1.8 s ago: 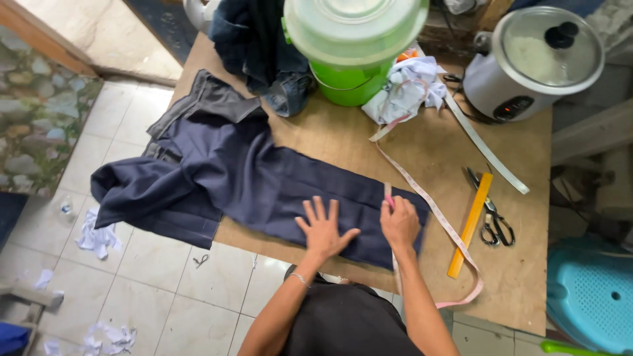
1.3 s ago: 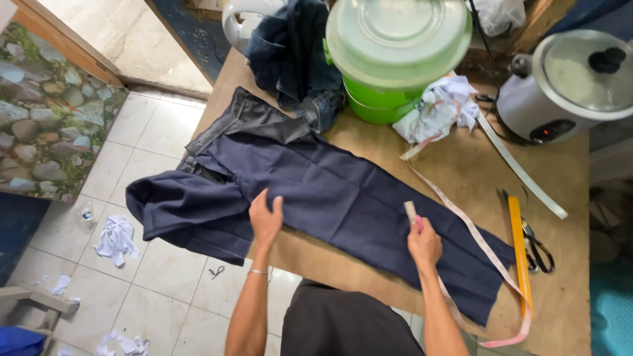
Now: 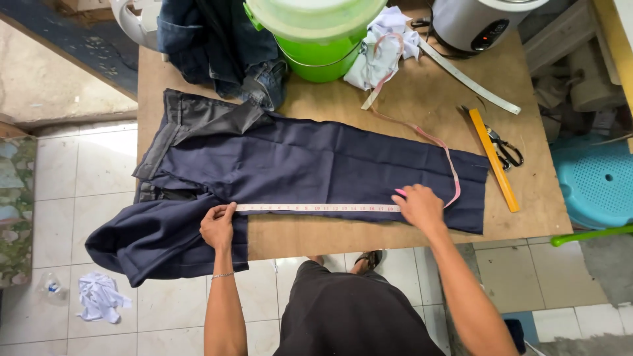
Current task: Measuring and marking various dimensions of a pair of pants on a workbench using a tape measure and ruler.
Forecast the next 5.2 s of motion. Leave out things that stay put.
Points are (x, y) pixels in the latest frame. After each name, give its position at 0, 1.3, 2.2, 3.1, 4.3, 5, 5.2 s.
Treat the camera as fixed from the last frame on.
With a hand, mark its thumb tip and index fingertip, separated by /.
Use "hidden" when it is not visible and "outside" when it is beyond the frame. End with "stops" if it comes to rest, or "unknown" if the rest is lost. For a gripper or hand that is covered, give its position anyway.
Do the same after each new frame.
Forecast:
pink and white tape measure: (396, 208) (369, 224) (353, 188) (350, 200) stops
pink tailor's chalk: (400, 192) (459, 284) (363, 210) (360, 221) (351, 226) stops
left hand: (235, 204)/(227, 207) (211, 75)/(188, 69) (368, 122)/(368, 114) (355, 172)/(363, 143) (352, 176)/(361, 146) stops
right hand: (394, 198)/(405, 197) (446, 282)/(443, 301) (354, 207)/(355, 204) (345, 223)/(353, 226) (335, 228)/(348, 218) (347, 235)/(344, 215) (348, 229)/(345, 215)

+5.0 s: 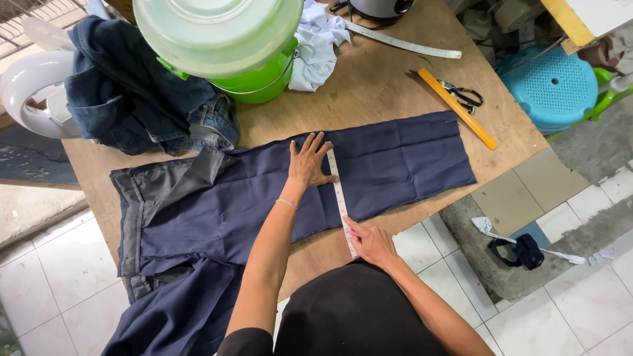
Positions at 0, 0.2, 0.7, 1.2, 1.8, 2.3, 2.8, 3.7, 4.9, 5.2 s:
navy blue pants: (247, 205) (247, 205) (247, 205) (247, 205) (247, 205) (247, 205) (247, 205) (247, 205) (247, 205) (260, 208)
pink and white tape measure: (341, 206) (341, 206) (341, 208) (340, 206) (340, 208) (340, 206) (341, 208) (344, 211) (350, 214) (355, 212)
pink tailor's chalk: (353, 232) (353, 227) hidden hidden hidden (348, 231) (350, 211) (352, 174) (339, 182) (349, 179)
left hand: (339, 181)/(332, 147) (338, 182)/(331, 148) (338, 183)/(331, 149) (337, 183)/(332, 150) (337, 183)/(331, 150) (337, 183)/(331, 150) (337, 185)/(331, 152) (336, 180)/(331, 147) (326, 171)/(320, 154) (223, 171)/(183, 172)
right hand: (355, 238)/(344, 220) (353, 232)/(345, 218) (358, 238)/(345, 220) (354, 246)/(341, 221) (350, 243)/(345, 234) (350, 237)/(344, 225) (352, 237)/(346, 230) (354, 178)/(355, 173) (332, 190)/(342, 183) (344, 186)/(351, 186)

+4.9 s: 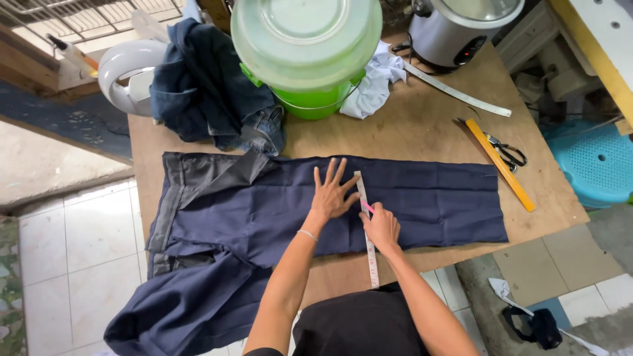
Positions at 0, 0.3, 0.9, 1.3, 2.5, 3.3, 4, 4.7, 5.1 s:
navy blue pants: (277, 213) (286, 217) (293, 217) (299, 215) (299, 215) (280, 217) (304, 223) (298, 215) (298, 215)
pink and white tape measure: (370, 242) (375, 242) (375, 240) (497, 201) (395, 49) stops
pink tailor's chalk: (369, 209) (379, 207) (377, 211) (589, 113) (507, 180) (452, 237) (502, 163) (463, 191) (493, 199)
yellow ruler: (500, 164) (500, 164) (500, 164) (500, 164) (485, 153) (426, 231) (481, 160) (420, 193) (436, 198)
left hand: (361, 195)/(358, 178) (265, 173)/(229, 166) (300, 189)/(296, 177) (375, 314)/(361, 314) (429, 126)/(396, 105) (336, 174)/(306, 170) (483, 189)/(451, 179) (444, 202)/(415, 193) (466, 205)/(430, 198)
right hand: (361, 214)/(371, 211) (373, 213)/(380, 215) (371, 214)/(375, 215) (570, 88)/(579, 86) (495, 184)/(507, 182) (448, 243)/(454, 241) (492, 170)/(512, 167) (465, 199)/(448, 192) (494, 203)/(482, 202)

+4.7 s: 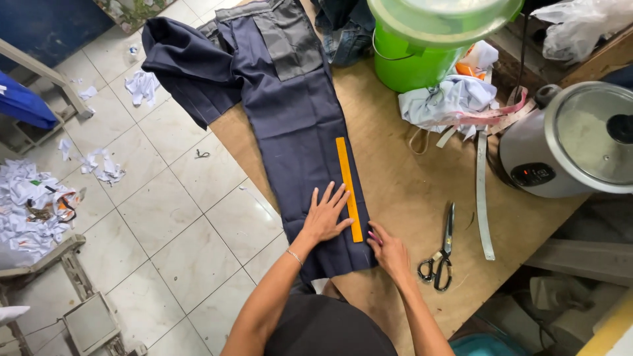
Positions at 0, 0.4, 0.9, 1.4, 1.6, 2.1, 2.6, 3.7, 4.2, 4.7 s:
pink tailor's chalk: (374, 236) (382, 271) (384, 269) (344, 148) (341, 142) (345, 164) (353, 192) (348, 172) (347, 169) (382, 281)
yellow ruler: (349, 190) (350, 203) (345, 187) (343, 183) (342, 180) (342, 183) (347, 190) (350, 211) stops
left hand: (354, 220)/(350, 192) (358, 238)/(350, 205) (351, 205)/(344, 171) (350, 206)/(343, 170) (349, 204)/(342, 169) (351, 206)/(343, 171) (353, 212)/(346, 176) (357, 232)/(350, 196) stops
right hand: (367, 241)/(367, 223) (379, 274)/(374, 261) (377, 272)/(378, 259) (344, 150)/(346, 148) (342, 145)/(344, 144) (347, 167)/(347, 167) (353, 198)/(357, 197) (348, 177)/(350, 175) (347, 172)/(348, 171) (381, 283)/(393, 299)

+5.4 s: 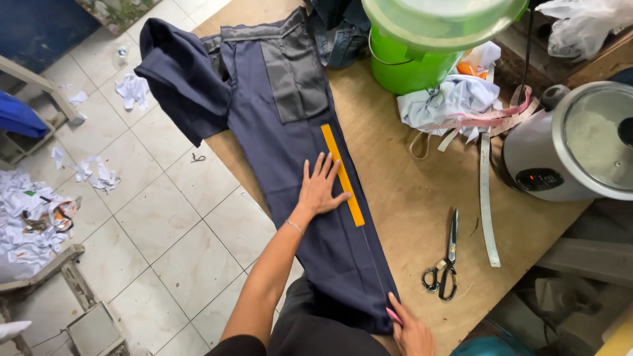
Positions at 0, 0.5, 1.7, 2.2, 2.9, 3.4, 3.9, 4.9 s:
navy blue pants: (282, 153) (278, 155) (239, 149) (282, 167) (274, 152) (281, 162) stops
pink tailor's chalk: (393, 315) (351, 217) (335, 276) (383, 300) (431, 276) (410, 223) (349, 198) (353, 224)
yellow ruler: (343, 175) (340, 168) (414, 188) (414, 188) (414, 188) (406, 186) (334, 168) (334, 163)
left hand: (352, 193)/(339, 159) (325, 120)/(338, 112) (265, 59)/(255, 45) (327, 111)/(329, 88) (354, 178)/(347, 143) (365, 271)/(369, 241) (327, 202)/(325, 184) (339, 188)/(332, 149)
right hand: (395, 318)/(392, 292) (346, 216)/(360, 214) (315, 274)/(330, 268) (366, 289)/(365, 295) (420, 269)/(425, 272) (406, 228)/(413, 235) (335, 202)/(346, 201) (343, 241)/(353, 227)

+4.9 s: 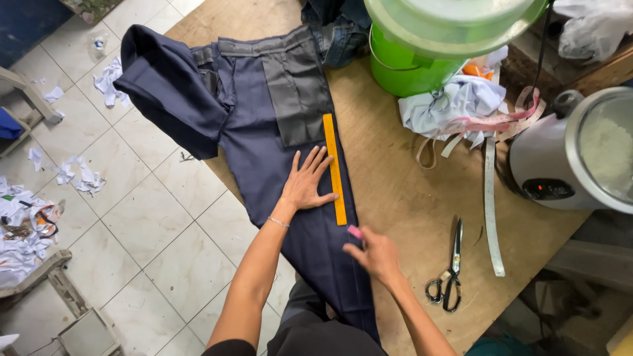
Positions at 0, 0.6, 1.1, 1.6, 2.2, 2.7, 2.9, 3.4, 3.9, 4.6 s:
navy blue pants: (277, 168) (277, 168) (277, 168) (277, 168) (277, 168) (277, 168) (277, 168) (277, 168) (280, 176) (280, 181)
pink tailor's chalk: (355, 232) (354, 222) (353, 228) (338, 152) (333, 115) (354, 258) (355, 252) (388, 238) (407, 199) (407, 199)
yellow ruler: (334, 169) (334, 168) (334, 168) (333, 168) (333, 165) (334, 171) (343, 200) (385, 232) (397, 193) (397, 193)
left hand: (340, 196)/(332, 154) (340, 197)/(333, 155) (340, 198)/(332, 156) (340, 197)/(332, 155) (338, 195)/(332, 152) (339, 200)/(332, 157) (345, 218)/(343, 193) (341, 272)/(330, 233) (321, 259)/(321, 247) (270, 179)/(266, 153)
right hand: (345, 251)/(355, 236) (359, 231)/(355, 222) (355, 234)/(352, 224) (338, 155)/(337, 150) (331, 119)/(333, 115) (356, 261)/(356, 255) (348, 250)/(357, 245) (379, 239)/(388, 249) (374, 214)/(378, 210) (345, 245)/(356, 239)

